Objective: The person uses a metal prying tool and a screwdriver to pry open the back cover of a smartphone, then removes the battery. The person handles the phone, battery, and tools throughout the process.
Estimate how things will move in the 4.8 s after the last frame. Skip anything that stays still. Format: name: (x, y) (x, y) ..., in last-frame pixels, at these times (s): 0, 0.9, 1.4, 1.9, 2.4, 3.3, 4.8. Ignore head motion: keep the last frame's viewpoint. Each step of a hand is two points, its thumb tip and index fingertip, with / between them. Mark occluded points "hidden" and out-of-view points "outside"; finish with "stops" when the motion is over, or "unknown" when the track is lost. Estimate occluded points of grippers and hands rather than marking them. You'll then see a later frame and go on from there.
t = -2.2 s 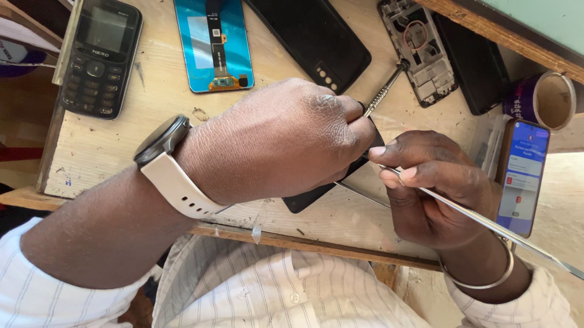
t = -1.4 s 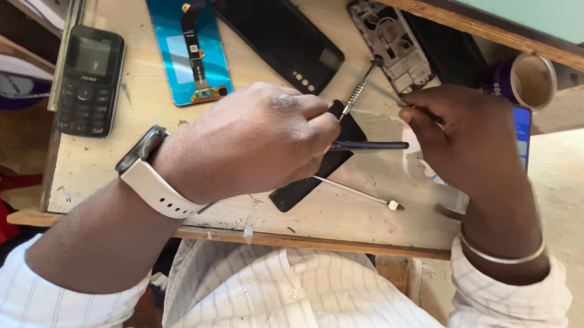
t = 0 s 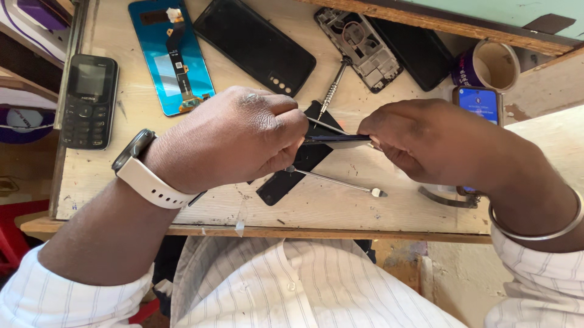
dark blue smartphone with exposed back: (319, 140) (321, 121) (257, 53) (254, 53) (259, 55) (250, 79) (254, 67)
silver precision screwdriver: (332, 88) (332, 88) (332, 88) (332, 88) (332, 88) (332, 88) (316, 144)
left hand: (292, 154)/(280, 143) (290, 133)/(277, 107) (281, 51)/(261, 44) (286, 55)/(275, 54) (286, 64)/(264, 37) (173, 22)/(280, 67) (202, 21)/(272, 31)
right hand: (379, 151)/(363, 132) (394, 111)/(375, 103) (328, 100)/(317, 93) (328, 106)/(319, 92) (332, 119)/(315, 94) (330, 148)/(332, 132) (326, 151)/(338, 136)

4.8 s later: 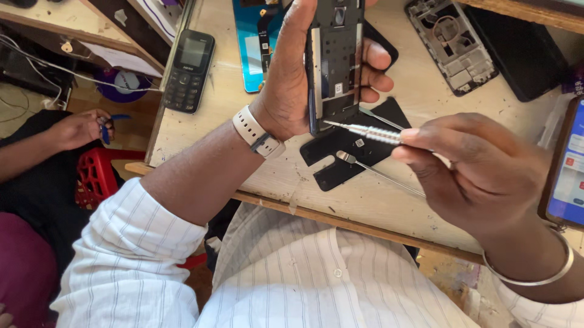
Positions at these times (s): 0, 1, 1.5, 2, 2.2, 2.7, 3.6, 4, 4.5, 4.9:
dark blue smartphone with exposed back: (336, 53) (339, 61) (338, 61) (339, 61) (339, 63) (339, 60) (323, 48) (324, 49) (332, 57) (332, 53)
left hand: (296, 4)/(361, 18) (306, 14)/(365, 21) (306, 15)/(360, 35) (306, 12)/(362, 29) (308, 13)/(365, 20) (305, 11)/(363, 17) outside/(342, 26) outside/(348, 20) (290, 7)/(361, 6) (289, 4)/outside
right hand: (398, 146)/(414, 131) (370, 150)/(390, 125) (382, 132)/(386, 101) (378, 149)/(388, 115) (378, 159)/(392, 119) (386, 153)/(392, 136) (387, 140)/(398, 127) (388, 141)/(397, 128) (375, 145)/(385, 121) (394, 141)/(378, 114)

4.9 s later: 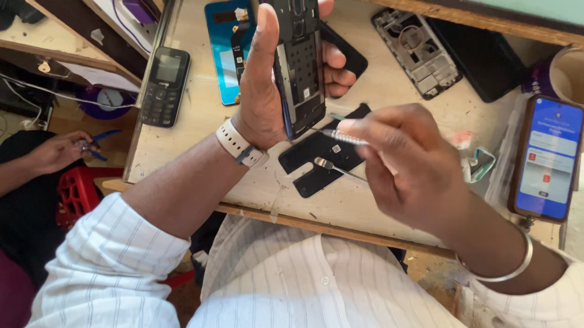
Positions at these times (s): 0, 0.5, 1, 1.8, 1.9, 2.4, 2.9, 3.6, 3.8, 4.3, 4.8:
dark blue smartphone with exposed back: (300, 64) (298, 65) (290, 57) (300, 66) (298, 63) (297, 60) (295, 57) (297, 60) (303, 62) (304, 39) (302, 30)
silver precision screwdriver: (358, 139) (354, 140) (368, 127) (355, 134) (358, 131) (366, 134) (365, 126) (371, 126) (358, 128) (368, 122) (392, 88)
left hand: (254, 19)/(325, 12) (251, 19)/(322, 14) (234, 9)/(313, 2) (259, 23)/(326, 12) (259, 22)/(324, 9) (249, 17)/(320, 5) (246, 12)/(320, 0) (251, 17)/(324, 3) (261, 20)/(330, 9) (279, 7)/outside outside
right hand: (364, 145)/(347, 121) (352, 149)/(355, 120) (364, 131)/(369, 118) (351, 135)/(350, 134) (344, 155)/(354, 118) (364, 141)/(356, 117) (368, 130)/(367, 120) (360, 138)/(367, 118) (367, 130)/(358, 126) (375, 123)/(372, 108) (383, 104)/(397, 80)

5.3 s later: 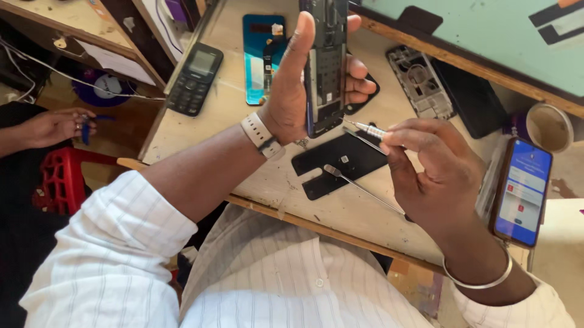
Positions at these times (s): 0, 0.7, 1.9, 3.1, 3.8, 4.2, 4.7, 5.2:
dark blue smartphone with exposed back: (326, 66) (333, 76) (333, 76) (331, 74) (334, 70) (330, 77) stops
silver precision screwdriver: (381, 134) (386, 138) (391, 138) (380, 140) stops
left hand: (296, 28)/(356, 23) (311, 39)/(364, 28) (309, 37)/(364, 34) (306, 33)/(363, 32) (309, 38)/(361, 38) stops
right hand: (386, 142)/(393, 136) (378, 144)/(385, 131) (382, 149)/(392, 120) (379, 145)/(384, 138) (380, 152)/(380, 134) (367, 155)/(378, 128) (376, 156)/(381, 129) (379, 148)/(381, 140)

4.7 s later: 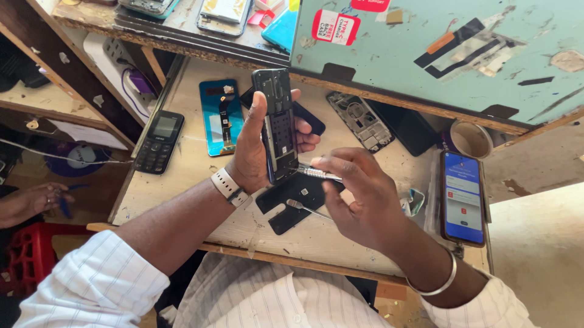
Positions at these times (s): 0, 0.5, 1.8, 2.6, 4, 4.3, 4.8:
dark blue smartphone with exposed back: (276, 126) (277, 122) (276, 127) (303, 147) (299, 141) (300, 139) (294, 137)
silver precision screwdriver: (324, 175) (324, 173) (348, 161) hidden hidden hidden hidden
left hand: (254, 94)/(297, 93) (251, 96)/(297, 92) (233, 89)/(303, 97) (313, 126)/(312, 141) (292, 123)/(277, 115) (290, 120)/(275, 113) (284, 117)/(269, 108)
right hand: (321, 185)/(318, 161) (323, 177)/(322, 171) (350, 166)/(351, 163) (291, 189)/(300, 183) (293, 177)/(324, 168) (299, 171)/(322, 167) (281, 180)/(317, 166)

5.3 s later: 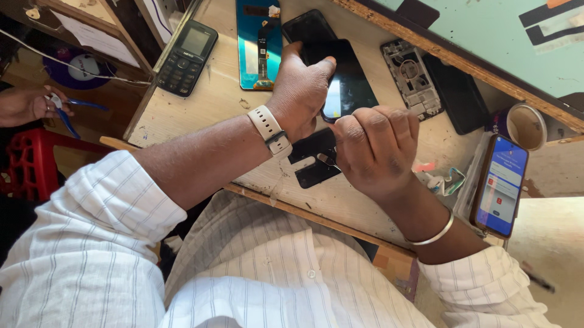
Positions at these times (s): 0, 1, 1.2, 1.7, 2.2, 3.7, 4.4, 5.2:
dark blue smartphone with exposed back: (343, 80) (380, 66) (382, 64) (379, 69) (372, 77) (373, 87) (373, 93) (361, 96)
left hand: (333, 56)/(314, 41) (369, 69)/(335, 36) (370, 72)/(336, 39) (371, 73)/(340, 39) (371, 80)/(344, 54) (359, 115)/(374, 96) (359, 117)/(373, 105) (355, 46)/(364, 35)
right hand: (336, 118)/(344, 121) (426, 91)/(447, 99) (425, 95)/(452, 102) (405, 97)/(442, 102) (401, 105)/(427, 97) (359, 133)/(403, 88) (365, 130)/(394, 95) (364, 136)/(385, 96)

